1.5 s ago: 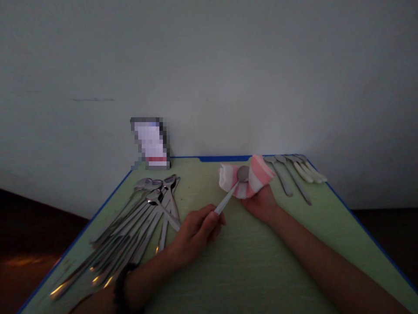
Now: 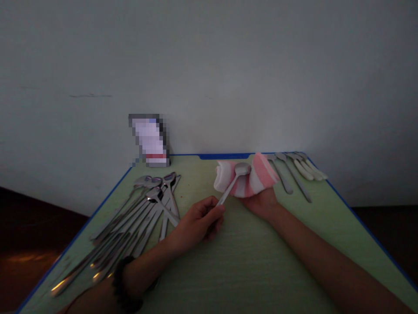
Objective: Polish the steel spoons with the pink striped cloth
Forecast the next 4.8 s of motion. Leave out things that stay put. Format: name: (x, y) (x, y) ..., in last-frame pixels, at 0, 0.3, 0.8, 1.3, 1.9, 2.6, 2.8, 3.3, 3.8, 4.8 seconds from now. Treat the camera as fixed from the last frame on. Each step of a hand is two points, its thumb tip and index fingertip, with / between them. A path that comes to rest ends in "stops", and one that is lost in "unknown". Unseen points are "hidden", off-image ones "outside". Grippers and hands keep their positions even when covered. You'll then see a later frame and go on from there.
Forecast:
long-handled steel spoon: (228, 191) (229, 199) (233, 201) (233, 201) (236, 200) (235, 196) (237, 195) (231, 197) (228, 196) (232, 203)
pink and white striped cloth: (246, 177) (235, 180) (239, 178) (233, 179) (242, 175) (243, 174) (246, 174) (244, 176) (237, 174) (235, 181)
left hand: (225, 207)/(219, 218) (227, 218)/(231, 218) (233, 240)/(237, 219) (233, 226)/(233, 233) (235, 236)/(234, 238) (230, 218)/(230, 230) (234, 225)/(228, 235) (228, 213)/(232, 222) (226, 214)/(232, 215) (229, 224)/(235, 220)
right hand: (255, 162)/(240, 165) (241, 173)/(237, 174) (242, 173)/(241, 173) (239, 175)/(237, 176) (247, 168)/(244, 166) (250, 167)/(246, 166) (255, 163)/(249, 161) (254, 163)/(244, 166) (246, 169)/(242, 172) (235, 180)/(233, 177)

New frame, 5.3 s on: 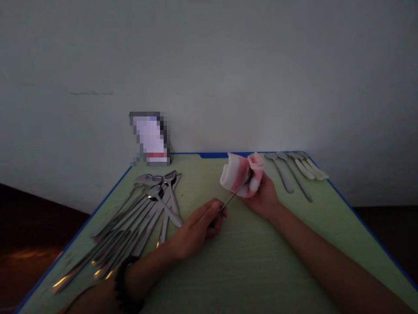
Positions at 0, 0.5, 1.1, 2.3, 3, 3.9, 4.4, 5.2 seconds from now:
long-handled steel spoon: (232, 197) (228, 194) (232, 198) (233, 201) (232, 202) (231, 204) (231, 206) (232, 210)
pink and white striped cloth: (242, 174) (241, 175) (236, 178) (235, 176) (235, 174) (234, 177) (237, 181) (232, 185)
left hand: (220, 205)/(226, 220) (226, 208)/(224, 215) (229, 219)/(234, 216) (234, 225)/(231, 239) (229, 242)/(235, 243) (229, 241)/(237, 239) (227, 245)/(236, 243) (236, 232)/(232, 245)
right hand: (252, 166)/(251, 167) (254, 165)/(241, 163) (240, 174)/(236, 174) (235, 177)/(234, 173) (246, 171)/(240, 166) (240, 172)/(236, 171) (239, 185)/(239, 179) (234, 178)/(230, 178)

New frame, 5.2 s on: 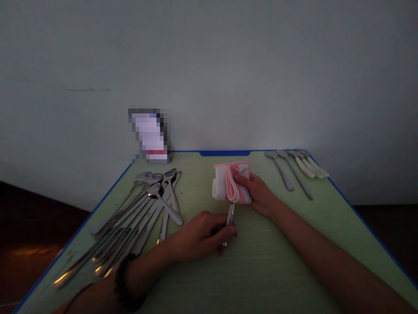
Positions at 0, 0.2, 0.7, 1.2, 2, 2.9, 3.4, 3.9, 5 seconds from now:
long-handled steel spoon: (232, 208) (232, 208) (232, 213) (231, 213) (234, 207) (216, 188) (221, 188) (221, 192) (226, 193)
pink and white striped cloth: (232, 183) (233, 183) (235, 187) (233, 184) (234, 180) (213, 168) (219, 165) (218, 167) (222, 171)
left hand: (236, 230)/(232, 243) (234, 225)/(234, 240) (234, 234)/(226, 243) (233, 234)/(225, 242) (235, 226)/(225, 242) (221, 201)/(225, 210) (224, 209)/(227, 215) (226, 209)/(230, 213) (231, 218)/(231, 225)
right hand: (234, 176)/(230, 177) (235, 176)/(232, 176) (236, 185)/(235, 183) (235, 179)/(233, 177) (235, 180)/(233, 171) (214, 160)/(213, 164) (224, 156)/(222, 166) (219, 162)/(218, 160) (227, 164)/(224, 164)

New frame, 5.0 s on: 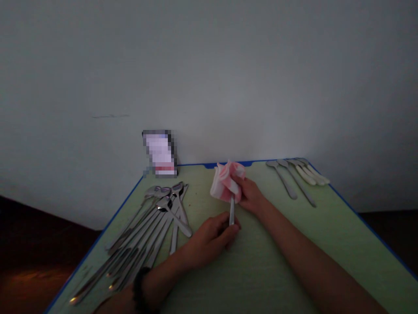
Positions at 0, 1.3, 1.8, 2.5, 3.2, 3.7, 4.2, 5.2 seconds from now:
pink and white striped cloth: (227, 181) (237, 174) (232, 179) (236, 171) (233, 176) (233, 176) (235, 174) (235, 173)
left hand: (239, 227)/(238, 234) (240, 237)/(239, 242) (238, 239)/(242, 239) (239, 226)/(240, 236) (238, 230)/(242, 225) (240, 234)/(243, 229) (239, 234)/(243, 230) (238, 230)/(242, 229)
right hand: (231, 175)/(229, 175) (243, 163)/(239, 164) (234, 180)/(232, 175) (236, 168)/(235, 168) (233, 176)/(234, 174) (233, 177)/(234, 176) (237, 166)/(234, 168) (241, 162)/(234, 166)

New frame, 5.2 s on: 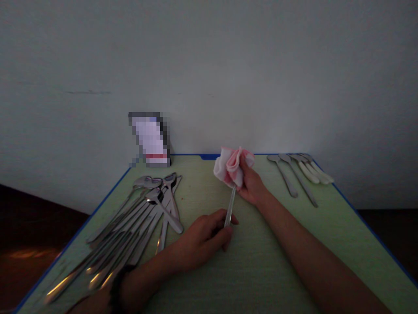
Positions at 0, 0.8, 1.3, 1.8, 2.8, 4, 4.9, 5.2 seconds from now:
long-handled steel spoon: (233, 196) (233, 197) (233, 197) (232, 197) (224, 199) (231, 194) (231, 196) (229, 197)
left hand: (232, 229)/(237, 227) (234, 234)/(238, 231) (234, 235)/(237, 232) (233, 235)/(237, 231) (226, 216)/(232, 207) (232, 223)/(233, 228) (232, 224)/(238, 223) (231, 220)/(233, 226)
right hand: (241, 156)/(232, 159) (238, 156)/(232, 160) (237, 157)/(231, 160) (237, 157)/(232, 159) (230, 171)/(228, 170) (239, 158)/(236, 161) (238, 162)/(235, 175) (233, 163)/(232, 172)

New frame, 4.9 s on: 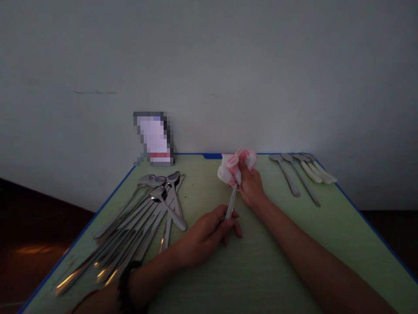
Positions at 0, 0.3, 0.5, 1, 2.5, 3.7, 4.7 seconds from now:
long-handled steel spoon: (233, 194) (231, 196) (233, 195) (231, 194) (224, 182) (220, 185) (220, 184)
pink and white striped cloth: (236, 167) (233, 168) (235, 167) (235, 166) (221, 181) (217, 186) (216, 186)
left hand: (234, 222)/(240, 221) (233, 218)/(236, 224) (235, 222)/(230, 234) (233, 219)/(227, 235) (226, 202)/(222, 230) (229, 208)/(223, 233) (228, 207)/(225, 228)
right hand: (240, 161)/(237, 174) (236, 162)/(234, 171) (241, 159)/(235, 164) (237, 161)/(236, 165) (226, 174)/(222, 184) (221, 178)/(218, 189) (220, 179)/(218, 188)

